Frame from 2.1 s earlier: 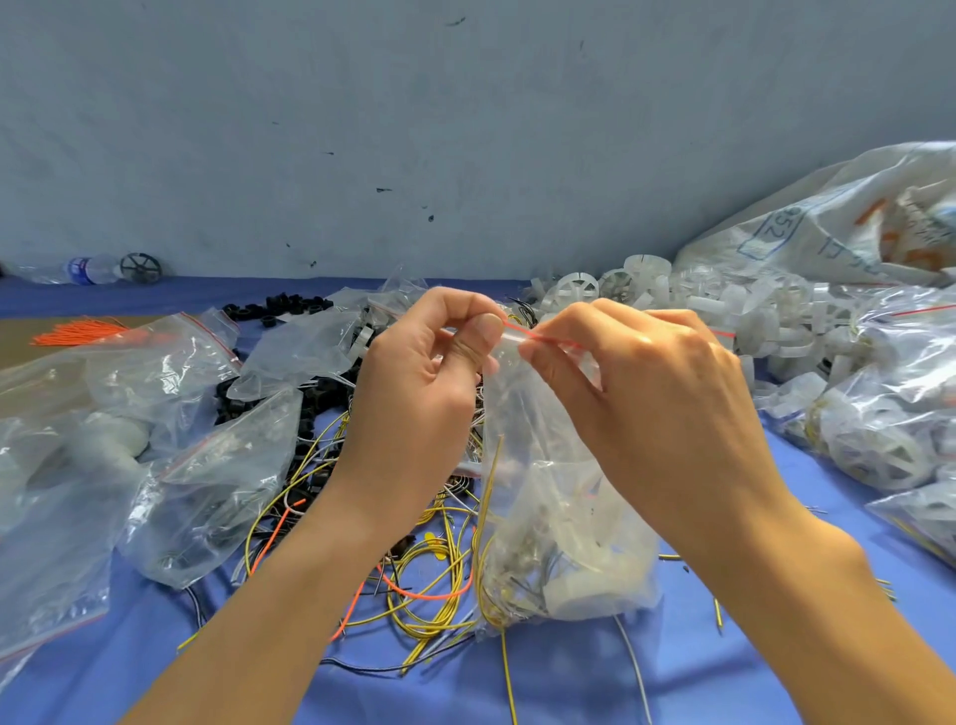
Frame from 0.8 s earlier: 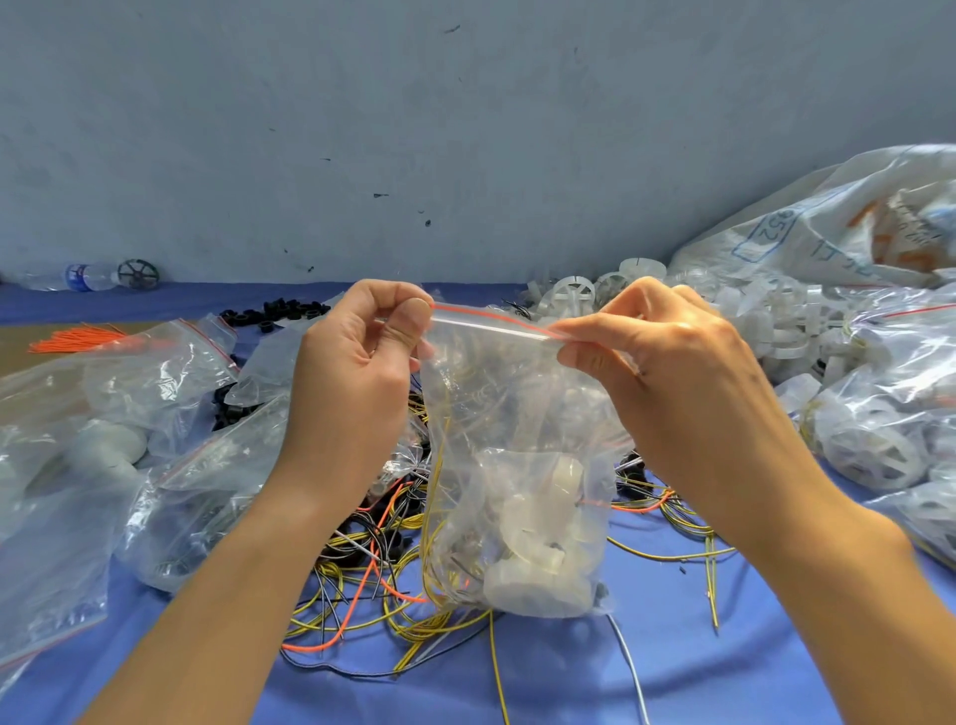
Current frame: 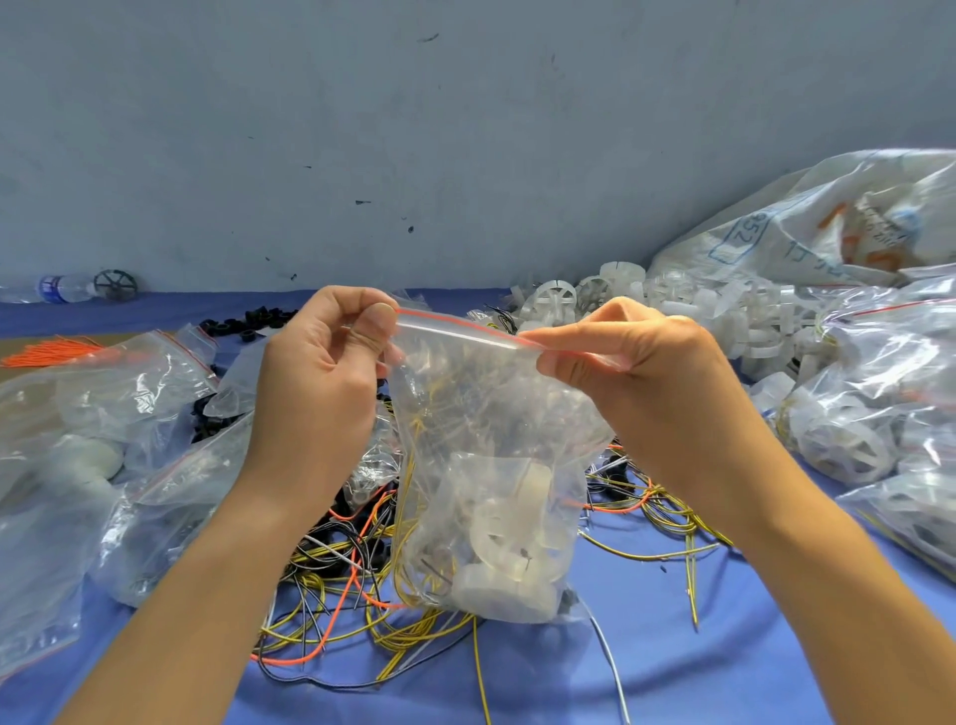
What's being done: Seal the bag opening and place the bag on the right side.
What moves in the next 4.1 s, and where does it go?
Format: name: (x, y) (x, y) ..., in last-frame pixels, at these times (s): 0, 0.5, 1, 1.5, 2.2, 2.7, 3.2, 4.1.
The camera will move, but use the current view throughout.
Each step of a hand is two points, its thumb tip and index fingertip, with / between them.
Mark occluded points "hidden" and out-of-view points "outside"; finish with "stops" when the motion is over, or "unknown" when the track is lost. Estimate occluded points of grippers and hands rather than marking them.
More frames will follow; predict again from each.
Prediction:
zip bag filled with white plastic wheels and wires: (490, 471) (588, 442) hidden hidden outside outside outside outside
left hand: (382, 297)/(398, 313) (389, 290)/(406, 304) (468, 227)/(458, 247) (663, 119)/(647, 142) outside outside (912, 262)/(922, 262) (673, 224)/(667, 242)
right hand: (536, 361)/(514, 335) (597, 342)/(587, 316) (698, 283)/(712, 251) outside outside outside outside (732, 270)/(722, 250)

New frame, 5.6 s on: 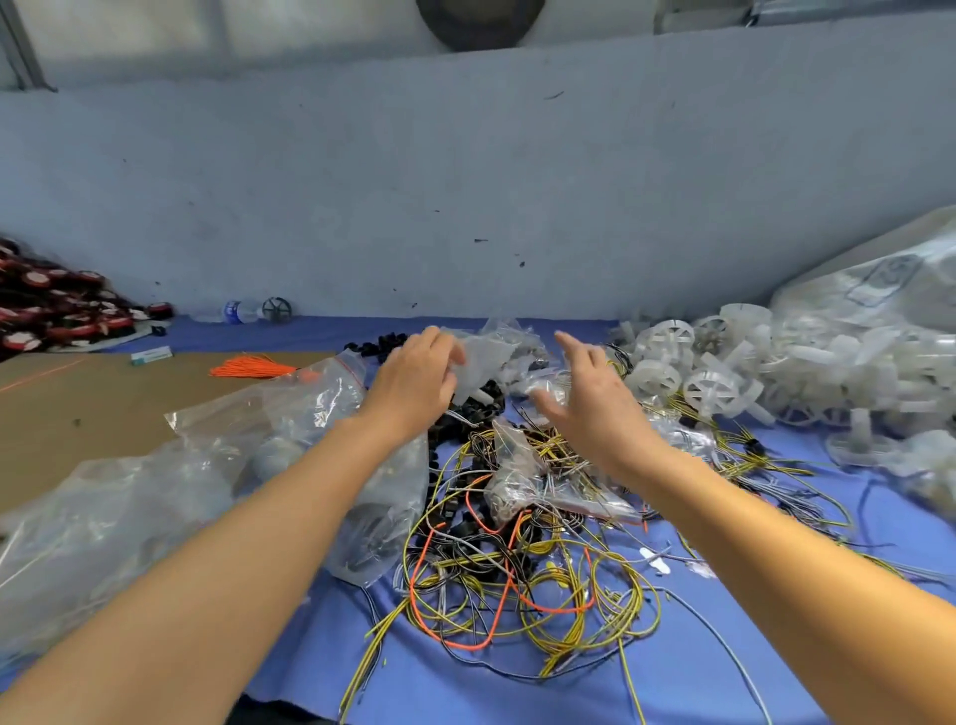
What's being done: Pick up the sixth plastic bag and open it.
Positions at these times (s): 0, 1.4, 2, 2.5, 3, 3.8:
clear zip bag with red seal: (475, 363) (630, 580) (659, 556) (760, 611) (755, 614) (760, 622)
left hand: (447, 369)/(460, 361) (609, 488)/(604, 440) (620, 547)/(620, 509) (689, 589)/(672, 550) (688, 604)/(669, 538) (543, 513)/(547, 507)
right hand: (532, 387)/(558, 327) (660, 492)/(653, 445) (694, 470)/(700, 495) (792, 517)/(797, 475) (729, 576)/(693, 525) (659, 539)/(635, 502)

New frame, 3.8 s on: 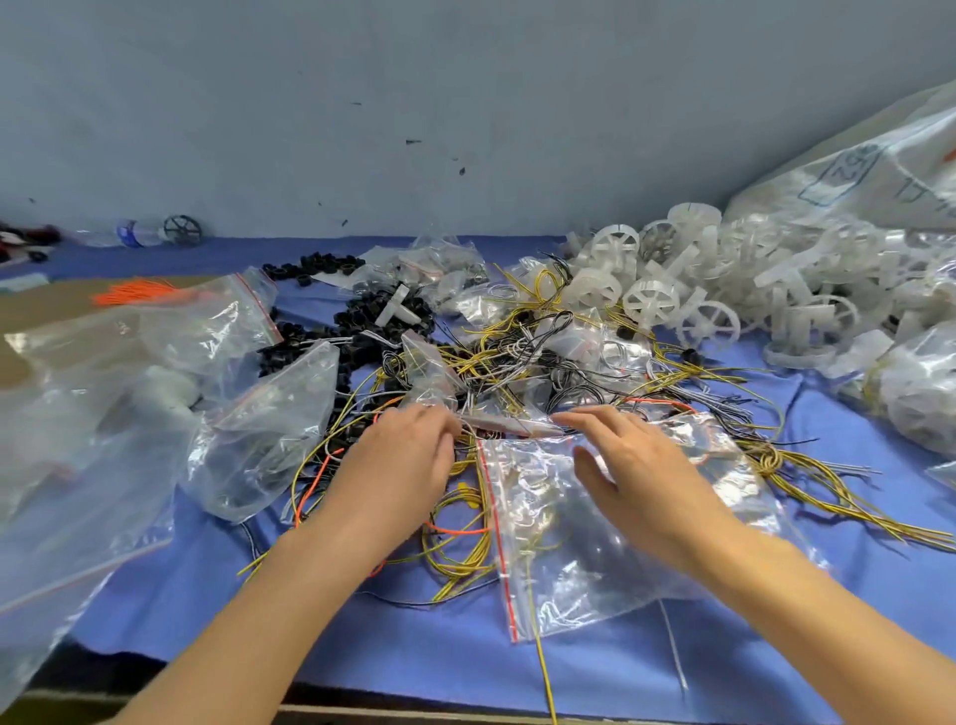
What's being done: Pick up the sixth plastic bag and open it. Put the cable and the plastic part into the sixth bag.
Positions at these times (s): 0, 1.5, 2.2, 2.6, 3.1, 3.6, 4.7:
clear zip bag with red seal: (620, 531) (620, 531) (620, 531) (620, 531) (620, 531) (620, 531) (662, 556)
coiled black cable bundle: hidden (467, 412) (476, 378) (483, 384) (470, 362) (482, 383) (466, 436)
left hand: (449, 431)/(457, 425) (459, 401)/(453, 399) (435, 349)/(468, 331) (459, 374)/(486, 372) (416, 347)/(440, 362) (454, 381)/(486, 398) (432, 438)/(449, 466)
right hand: (576, 452)/(553, 415) (477, 408)/(473, 357) (495, 369)/(474, 390) (505, 369)/(487, 379) (521, 385)/(511, 406) (493, 401)/(476, 409) (541, 479)/(494, 491)

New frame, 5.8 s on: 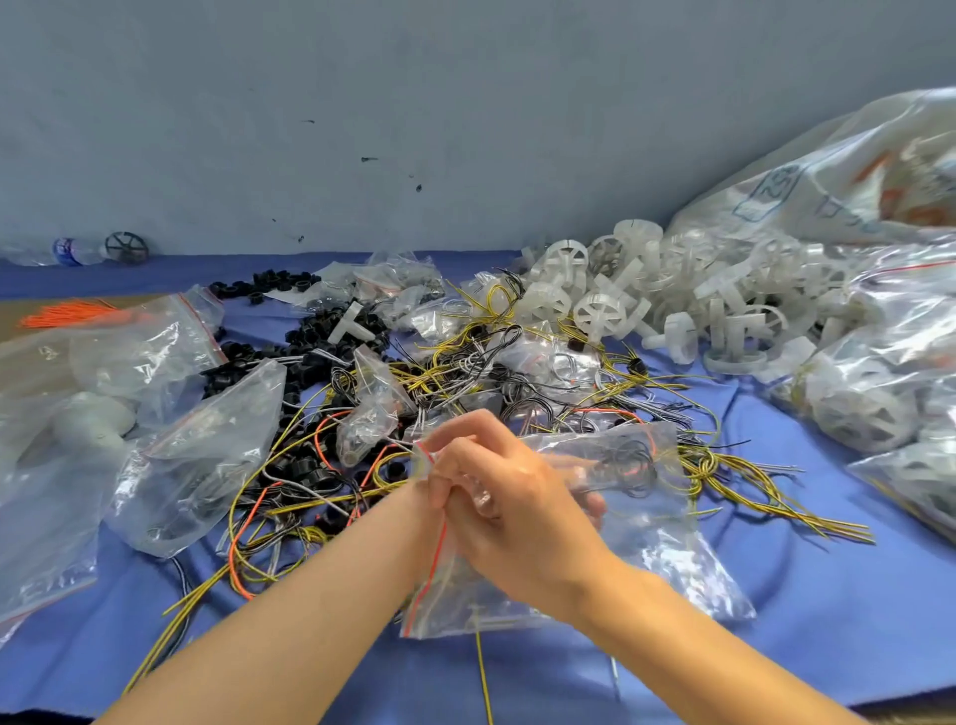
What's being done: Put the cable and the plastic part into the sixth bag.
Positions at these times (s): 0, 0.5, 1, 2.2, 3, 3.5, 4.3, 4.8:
clear zip bag with red seal: (612, 531) (547, 564) (555, 528) (562, 548) stops
coiled light grey cable bundle: hidden hidden hidden (459, 297) (362, 321) (326, 412) (469, 385) (453, 397)
right hand: (458, 482)/(435, 490) (531, 400)/(504, 371) (554, 453)/(544, 447) (606, 350)/(581, 341) (595, 335)/(569, 319) (514, 382)/(484, 369) (482, 367)/(458, 379) (482, 413)/(448, 383)

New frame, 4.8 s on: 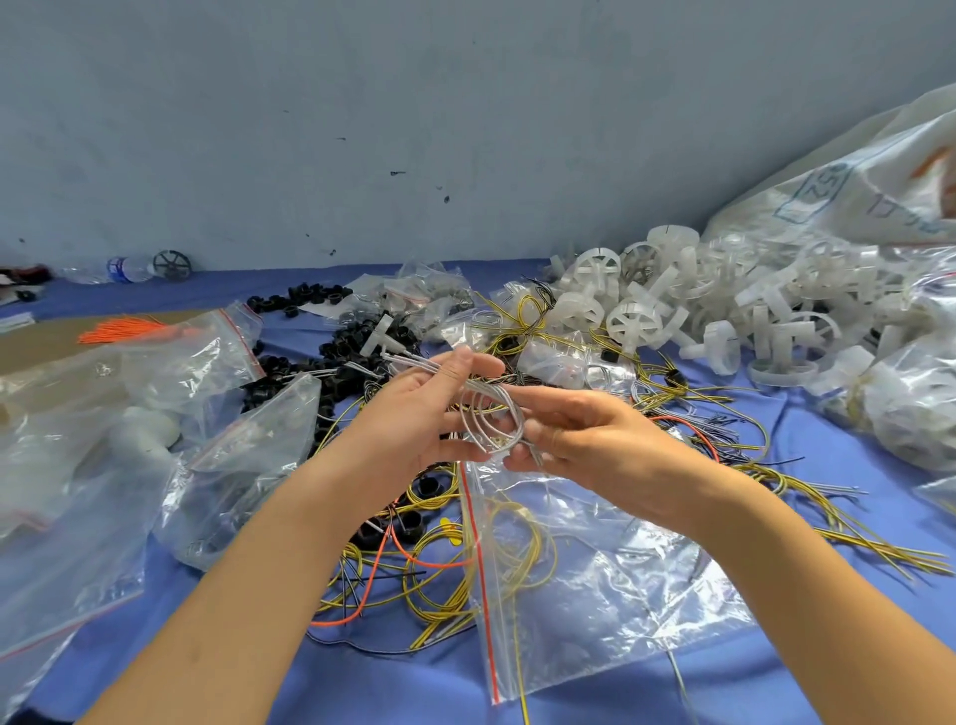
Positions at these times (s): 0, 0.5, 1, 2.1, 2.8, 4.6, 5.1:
clear zip bag with red seal: (600, 568) (600, 568) (600, 568) (600, 568) (600, 568) (630, 544) (611, 548)
coiled light grey cable bundle: (488, 414) (485, 402) (491, 388) (494, 395) (510, 394) hidden hidden
left hand: (474, 347)/(507, 373) (520, 408)/(531, 397) (537, 412)/(531, 380) (537, 407)/(526, 401) (554, 408)/(502, 313) unknown
right hand: (518, 431)/(484, 401) (527, 414)/(502, 389) (529, 416)/(514, 396) (533, 405)/(515, 399) (538, 392)/(524, 403) (522, 487)/(497, 496) (510, 498)/(473, 495)

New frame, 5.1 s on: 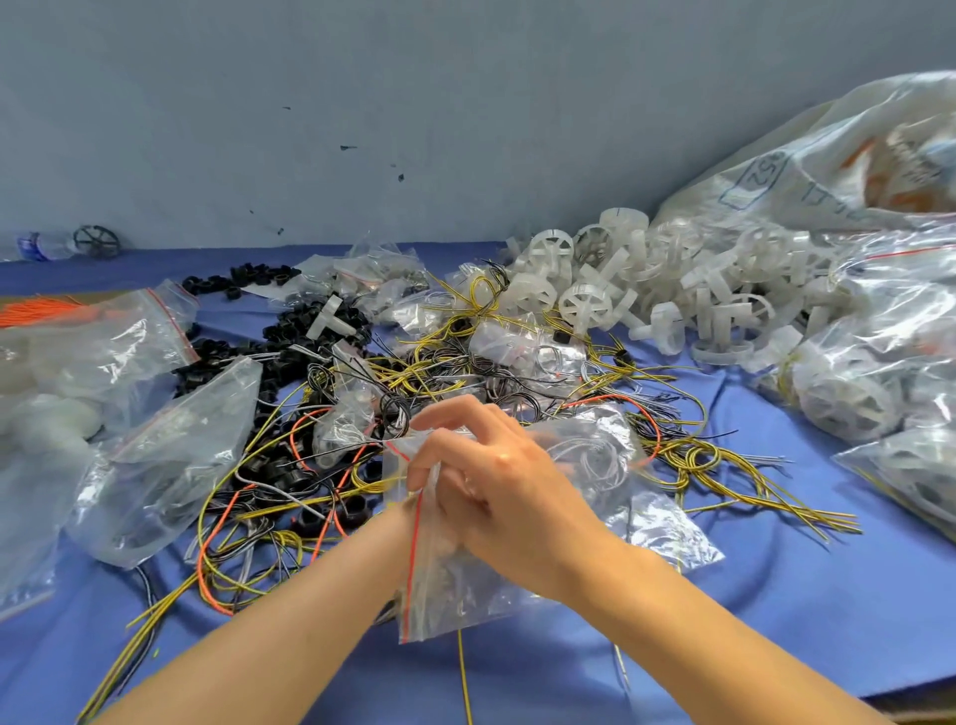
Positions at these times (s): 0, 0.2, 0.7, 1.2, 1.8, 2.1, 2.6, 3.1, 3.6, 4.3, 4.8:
clear zip bag with red seal: (553, 523) (532, 514) (511, 531) (512, 530) (512, 530) (512, 530) (525, 534) (517, 553) stops
coiled yellow cable bundle: hidden hidden hidden hidden hidden (407, 382) (407, 382) (407, 382) (437, 370) (351, 207) (437, 358)
right hand: (452, 477)/(413, 476) (456, 455)/(408, 430) (465, 434)/(432, 412) (473, 429)/(441, 409) (516, 392)/(486, 373) (596, 353)/(578, 324) (618, 377)/(608, 343) (526, 428)/(504, 434) (528, 408)/(511, 415) (523, 378)/(504, 376) (486, 343)/(490, 301)

